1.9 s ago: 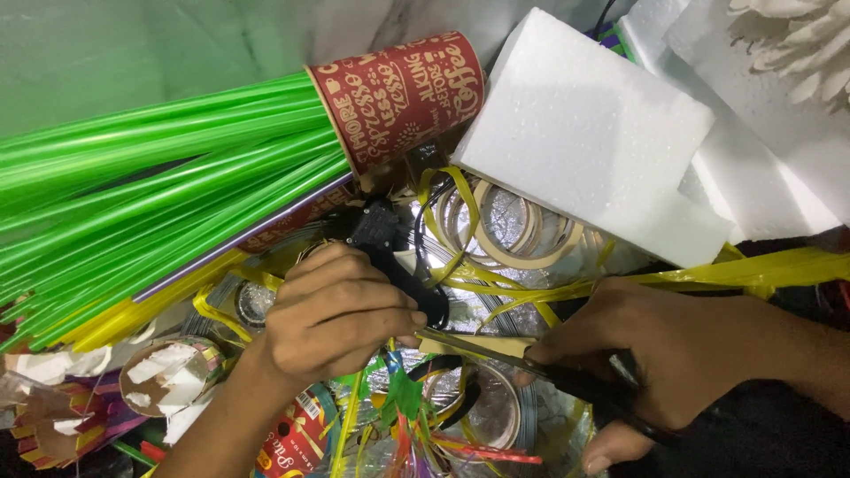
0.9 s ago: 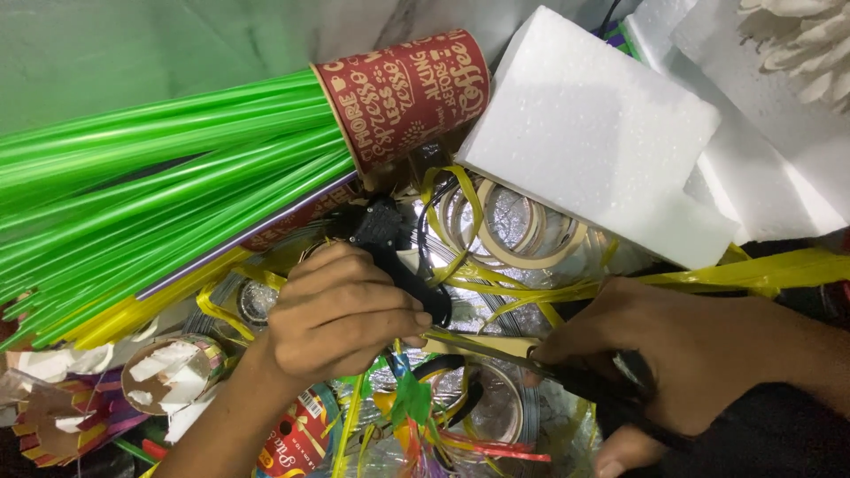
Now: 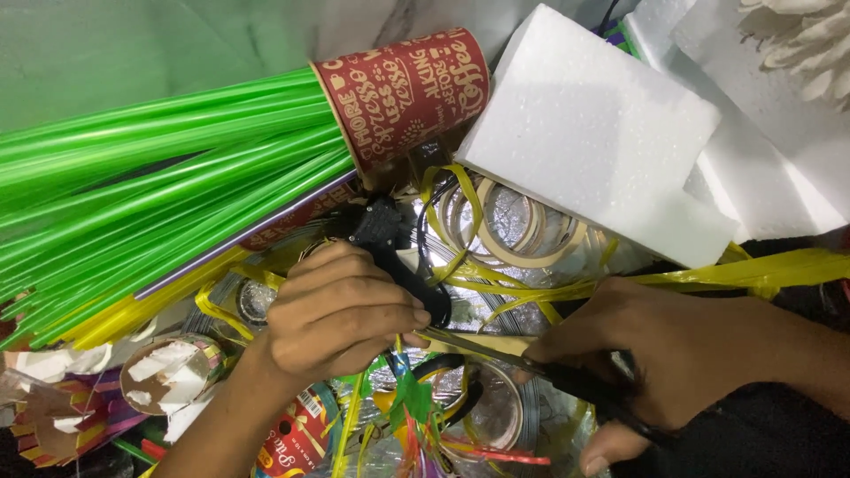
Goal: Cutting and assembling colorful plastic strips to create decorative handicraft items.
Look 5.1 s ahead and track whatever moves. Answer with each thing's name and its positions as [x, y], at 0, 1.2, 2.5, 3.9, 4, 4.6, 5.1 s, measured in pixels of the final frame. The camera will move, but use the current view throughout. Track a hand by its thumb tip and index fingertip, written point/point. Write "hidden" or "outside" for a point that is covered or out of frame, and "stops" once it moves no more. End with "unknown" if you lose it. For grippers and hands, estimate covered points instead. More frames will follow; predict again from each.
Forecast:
left hand: [409, 329]/[425, 313] [405, 319]/[414, 323] [397, 323]/[405, 314] stops
right hand: [584, 475]/[516, 382] [592, 476]/[511, 373] [635, 436]/[544, 390] [618, 468]/[529, 403] [611, 475]/[534, 398] [607, 475]/[530, 390] [612, 470]/[530, 376]

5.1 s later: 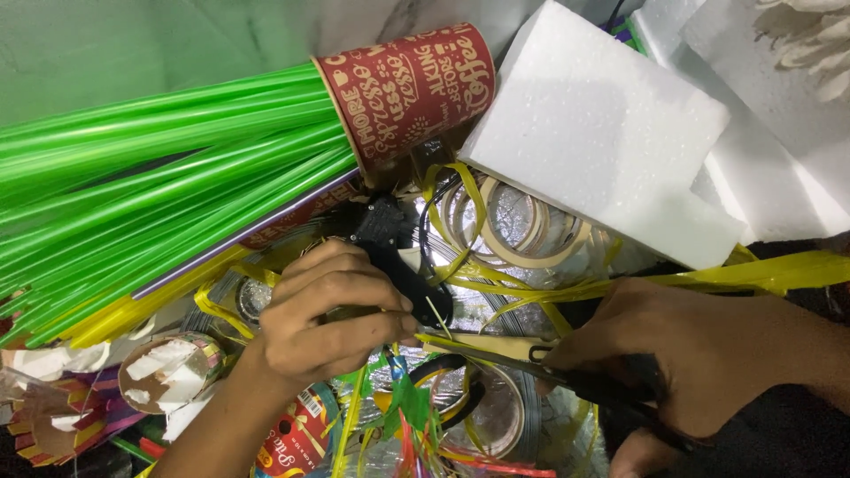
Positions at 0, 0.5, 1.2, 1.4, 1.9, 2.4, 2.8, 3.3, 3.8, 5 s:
black-handled scissors: [558, 374] [558, 374] [557, 373] [558, 373] [557, 371] [557, 371] [553, 371] [556, 372] [548, 370] [542, 367]
multicolored plastic strip flower sprig: [406, 394] [410, 396] [410, 397] [411, 396] [412, 395] [416, 395] [417, 394] [426, 399] [423, 395] [434, 392]
left hand: [394, 326]/[411, 317] [415, 328]/[413, 320] [415, 328]/[414, 322] [417, 326]/[411, 323] [416, 329]/[412, 320] [419, 331]/[414, 322] [402, 329]/[417, 320] [413, 334]/[425, 325] [409, 332]/[415, 321] [424, 328]/[409, 331]
right hand: [618, 475]/[533, 377] [616, 473]/[530, 391] outside/[530, 383] [615, 477]/[528, 381] [619, 474]/[537, 369] [615, 472]/[535, 370] [602, 473]/[530, 369] [616, 477]/[531, 376] outside/[521, 385] outside/[543, 392]

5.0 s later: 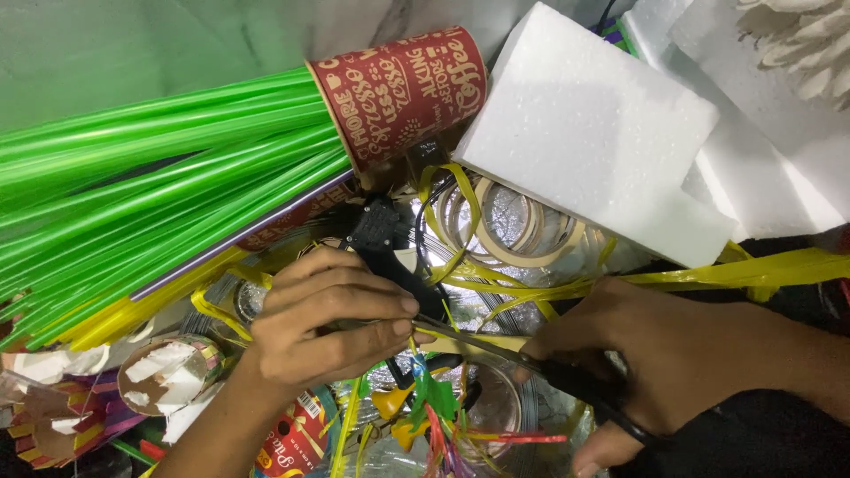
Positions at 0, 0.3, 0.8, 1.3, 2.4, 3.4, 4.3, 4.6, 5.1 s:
black-handled scissors: [537, 365] [535, 364] [542, 365] [574, 331] hidden hidden hidden hidden [560, 395]
multicolored plastic strip flower sprig: [429, 390] [429, 391] [423, 402] [416, 374] [487, 421] [462, 404] [494, 393] [481, 386] [438, 344]
left hand: [419, 326]/[404, 330] [418, 330]/[400, 331] [407, 339]/[400, 338] [366, 349]/[353, 359] [430, 423]/[428, 436] [450, 407]/[439, 380] [458, 414]/[468, 393] [458, 411]/[460, 391] [372, 373]/[403, 346]
right hand: [570, 477]/[539, 390] [569, 474]/[522, 388] outside/[519, 374] [630, 361]/[553, 316] [476, 386]/[476, 364] [475, 411]/[462, 378] [520, 317]/[523, 324] [487, 344]/[470, 329] [630, 358]/[651, 307]

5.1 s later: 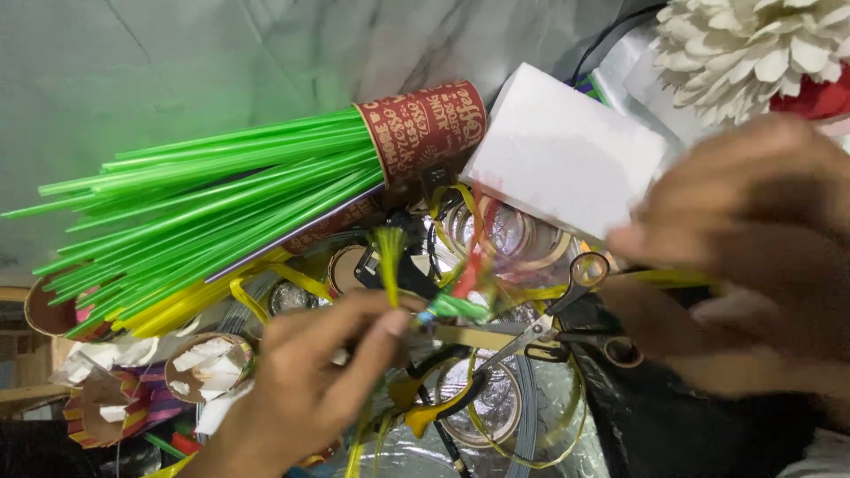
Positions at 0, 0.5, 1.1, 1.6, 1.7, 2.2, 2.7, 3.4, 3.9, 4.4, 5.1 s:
black-handled scissors: [538, 329] [523, 341] [564, 320] [522, 301] [521, 293] [482, 321] [494, 312] [480, 307] [484, 309] [487, 295] [483, 318]
multicolored plastic strip flower sprig: [449, 307] [441, 278] [445, 301] [456, 370] [459, 366] [469, 378] [472, 365] [444, 281] [444, 285] [450, 288] [448, 317]
left hand: [399, 325]/[421, 311] [407, 304]/[404, 296] [404, 314]/[410, 303] [406, 349]/[409, 358] [406, 347]/[410, 357] [423, 355]/[417, 359] [420, 348]/[423, 347] [401, 328]/[426, 296] [428, 324]/[420, 304] [426, 332]/[428, 310] [434, 334]/[439, 322]
right hand: [586, 302]/[595, 259] [546, 338]/[541, 330] [649, 329]/[568, 291] [517, 335]/[476, 232] [521, 312]/[472, 226] [496, 337]/[433, 305] [498, 342]/[443, 291] [485, 328]/[451, 306] [487, 333]/[457, 306] [495, 319]/[461, 280] [503, 331]/[464, 315]

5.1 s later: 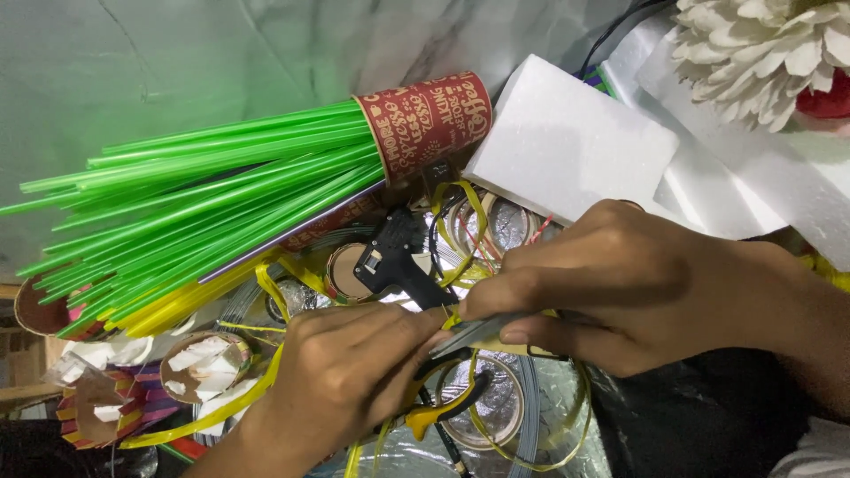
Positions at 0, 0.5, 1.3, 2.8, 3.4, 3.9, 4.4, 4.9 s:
black-handled scissors: [494, 324] [495, 321] [494, 313] [539, 307] [516, 337] [496, 315] [500, 301] [515, 336]
multicolored plastic strip flower sprig: [454, 319] [458, 318] [492, 356] [471, 380] [475, 401] [471, 394] [466, 396] [450, 399]
left hand: [439, 336]/[444, 324] [435, 333]/[443, 326] [448, 346]/[458, 354] [435, 334]/[442, 344] [447, 352]/[448, 361] [435, 339]/[448, 368] [430, 340]/[446, 367] [414, 341]/[434, 365]
right hand: [515, 337]/[472, 318] [507, 335]/[468, 315] [506, 323]/[464, 326] [524, 338]/[490, 285] [510, 355]/[475, 333] [494, 328]/[463, 326] [503, 300]/[464, 321] [535, 315]/[525, 290]

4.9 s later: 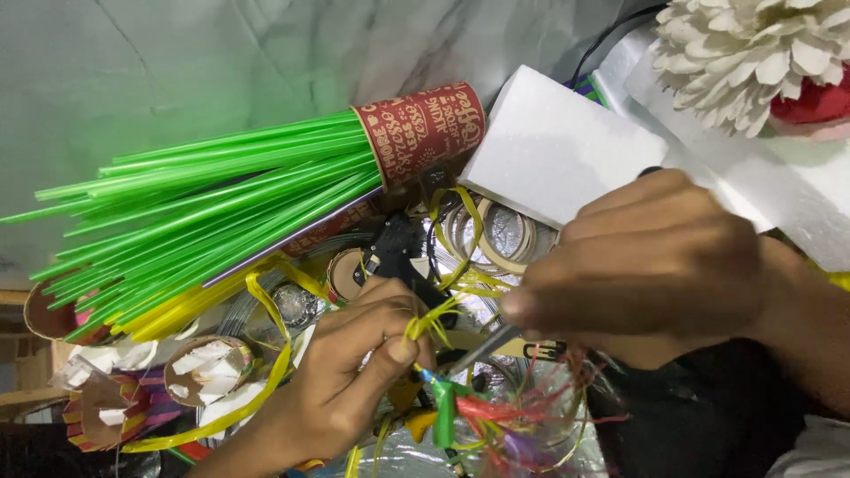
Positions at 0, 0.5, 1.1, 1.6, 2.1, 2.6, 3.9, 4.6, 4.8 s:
black-handled scissors: [505, 335] [508, 313] [458, 357] [502, 328] [474, 350] [486, 304] [515, 318] [448, 333] [459, 309]
multicolored plastic strip flower sprig: [444, 397] [428, 412] [482, 396] [478, 384] [486, 389] [471, 386] [452, 407] [456, 399] [455, 399]
left hand: [408, 340]/[429, 365] [399, 356]/[419, 370] [435, 354]/[456, 351] [436, 347]/[435, 362] [440, 349]/[459, 351] [428, 348]/[445, 357] [416, 358]/[431, 369] [420, 346]/[439, 367] [419, 346]/[435, 366]
right hand: [525, 315]/[514, 291] [499, 331]/[464, 287] [497, 334]/[464, 346] [560, 305]/[506, 295] [495, 341]/[464, 327] [542, 283]/[494, 291] [504, 346]/[452, 297] [519, 312]/[453, 313] [498, 296]/[471, 288]

